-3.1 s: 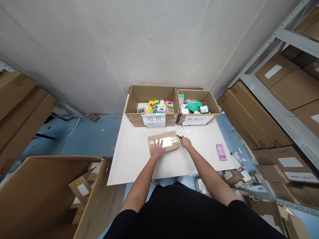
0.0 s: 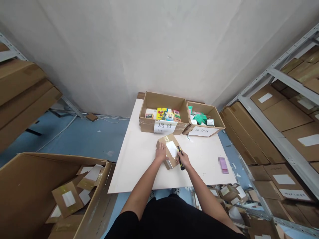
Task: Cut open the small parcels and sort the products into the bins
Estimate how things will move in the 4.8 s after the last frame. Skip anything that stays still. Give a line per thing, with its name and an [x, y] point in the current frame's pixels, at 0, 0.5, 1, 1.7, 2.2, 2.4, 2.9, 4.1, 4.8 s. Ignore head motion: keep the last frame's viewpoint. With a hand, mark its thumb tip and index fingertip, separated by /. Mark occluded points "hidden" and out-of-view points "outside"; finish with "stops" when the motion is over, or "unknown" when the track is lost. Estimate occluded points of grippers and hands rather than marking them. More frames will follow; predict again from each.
small cardboard parcel: [170, 151] [170, 152] [170, 151] [172, 150] [177, 151] stops
black and yellow utility knife: [181, 159] [170, 140] [173, 145] [194, 160] [198, 147] [200, 152] [196, 149] [195, 150] [194, 154]
left hand: [170, 158]/[166, 143] [171, 160]/[165, 144] [169, 160]/[165, 144] [170, 158]/[167, 144] [180, 162]/[175, 155] [182, 155]/[179, 147] [181, 157]/[178, 148] [181, 157]/[178, 148] [172, 147]/[170, 141]
right hand: [177, 151]/[177, 154] [170, 141]/[167, 137] [172, 150]/[170, 145] [189, 162]/[195, 157] [194, 145]/[197, 145] [197, 148]/[196, 150] [192, 148]/[193, 152] [193, 150]/[193, 153] [188, 154]/[191, 154]

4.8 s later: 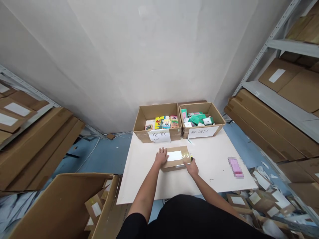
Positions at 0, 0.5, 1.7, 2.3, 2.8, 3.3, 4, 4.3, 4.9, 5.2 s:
black and yellow utility knife: [192, 160] [188, 143] [197, 159] [197, 159] [202, 169] [206, 165] stops
left hand: [168, 155]/[167, 149] [169, 165]/[168, 162] [179, 163]/[176, 156] [179, 163]/[176, 156] [178, 163]/[175, 155] [175, 159]/[171, 154] [170, 157]/[165, 154] [169, 157]/[166, 164] [162, 162]/[162, 155] [175, 167]/[175, 166]
right hand: [186, 161]/[191, 160] [182, 145]/[188, 143] [195, 156]/[194, 156] [194, 156]/[194, 157] [200, 164]/[200, 166] unknown

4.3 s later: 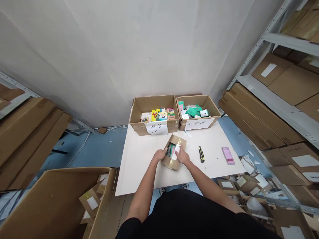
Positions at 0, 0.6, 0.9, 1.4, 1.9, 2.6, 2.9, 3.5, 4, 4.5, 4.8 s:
small cardboard parcel: [173, 152] [174, 153] [176, 153] [174, 153] [175, 151] [175, 151] [174, 152] [176, 152] [175, 151] [163, 150] [151, 151]
green and white product box: [171, 150] [171, 150] [171, 150] [171, 150] [171, 150] [171, 150] [171, 150] [172, 156] [171, 155] [159, 159] [148, 158]
left hand: [167, 149]/[164, 155] [160, 153]/[160, 146] [173, 157]/[172, 157] [172, 171]/[171, 161] [173, 170]/[170, 165] [173, 170]/[171, 164] [173, 170]/[171, 164] [173, 168]/[170, 166] [173, 168]/[171, 166] [161, 167]/[160, 164] [151, 168]/[150, 164]
right hand: [177, 152]/[180, 146] [186, 153]/[190, 145] [187, 157]/[185, 149] [182, 146]/[180, 138] [179, 143]/[180, 135] [178, 141]/[177, 133] [177, 142]/[175, 137] [172, 152]/[171, 147] [171, 156]/[174, 156] [162, 160]/[161, 153] [150, 161]/[150, 154]

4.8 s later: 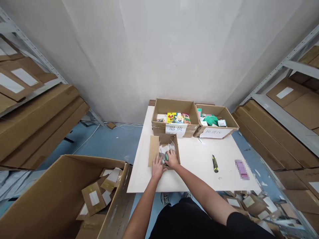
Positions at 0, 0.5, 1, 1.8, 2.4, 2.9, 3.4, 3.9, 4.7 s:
small cardboard parcel: [166, 151] [165, 152] [162, 151] [159, 150] stops
green and white product box: [168, 156] [165, 154] [175, 140] [188, 156] [188, 156] [188, 155] [192, 155] [194, 156] [194, 156]
white cylindrical bottle: hidden hidden hidden hidden hidden [188, 153] [204, 138] [209, 137] [221, 132]
left hand: [167, 168]/[165, 164] [166, 168]/[164, 163] [162, 165]/[160, 164] [170, 157]/[172, 151] [184, 154]/[187, 149] [187, 161]/[187, 150] [193, 161]/[186, 145] [215, 135]/[202, 118] [231, 130]/[206, 114]
right hand: [166, 160]/[166, 154] [165, 155]/[162, 149] [178, 138]/[177, 131] [191, 156]/[191, 149] [194, 156]/[190, 153] [188, 158]/[189, 153] [205, 137]/[205, 126] [212, 133]/[212, 118] [223, 146]/[224, 125]

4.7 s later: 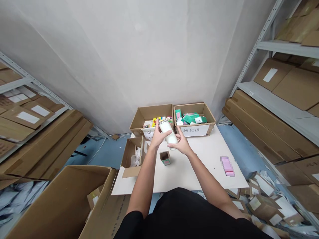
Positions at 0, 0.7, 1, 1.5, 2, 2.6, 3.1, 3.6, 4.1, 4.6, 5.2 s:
white cylindrical bottle: [168, 133] [170, 134] [168, 134] [166, 133] [164, 135] [163, 142] [162, 150] [164, 155] hidden hidden hidden
left hand: [171, 131]/[156, 118] [172, 131]/[158, 120] [171, 131]/[158, 120] [167, 131]/[158, 120] [163, 131]/[156, 121] [163, 136]/[162, 131] [163, 151]/[162, 143] [161, 153]/[160, 148] [164, 157]/[163, 155] [161, 160]/[162, 150] [162, 161]/[164, 156]
right hand: [168, 146]/[177, 126] [168, 146]/[178, 126] [167, 147]/[177, 126] [164, 147]/[176, 126] [161, 147]/[171, 128] [164, 153]/[168, 136] [167, 155]/[169, 158] [168, 155]/[170, 158] [166, 163]/[165, 158] [166, 163]/[168, 159] [165, 161]/[167, 157]

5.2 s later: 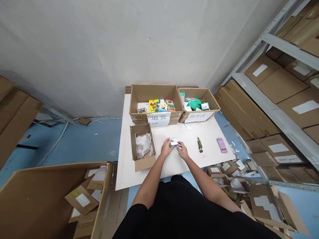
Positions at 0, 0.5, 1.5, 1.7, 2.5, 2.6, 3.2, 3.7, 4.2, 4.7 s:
small cardboard parcel: [143, 145] [143, 145] [143, 145] [143, 145] [143, 145] [143, 145] [145, 146] [167, 135] [267, 165] outside
green and white product box: [173, 143] [173, 143] [198, 94] [198, 105] stops
left hand: [173, 147]/[174, 142] [174, 145]/[172, 141] [205, 90]/[201, 89] [203, 90]/[199, 86] [167, 117]/[164, 112] [158, 126]/[157, 122] [147, 166]/[144, 156] [165, 156]/[167, 154] [254, 183]/[255, 183] outside
right hand: [177, 147]/[177, 143] [177, 144]/[177, 142] [211, 89]/[207, 87] [210, 90]/[208, 88] [172, 116]/[170, 111] [160, 124]/[158, 119] [154, 162]/[153, 158] [180, 153]/[179, 154] [269, 195]/[267, 191] outside

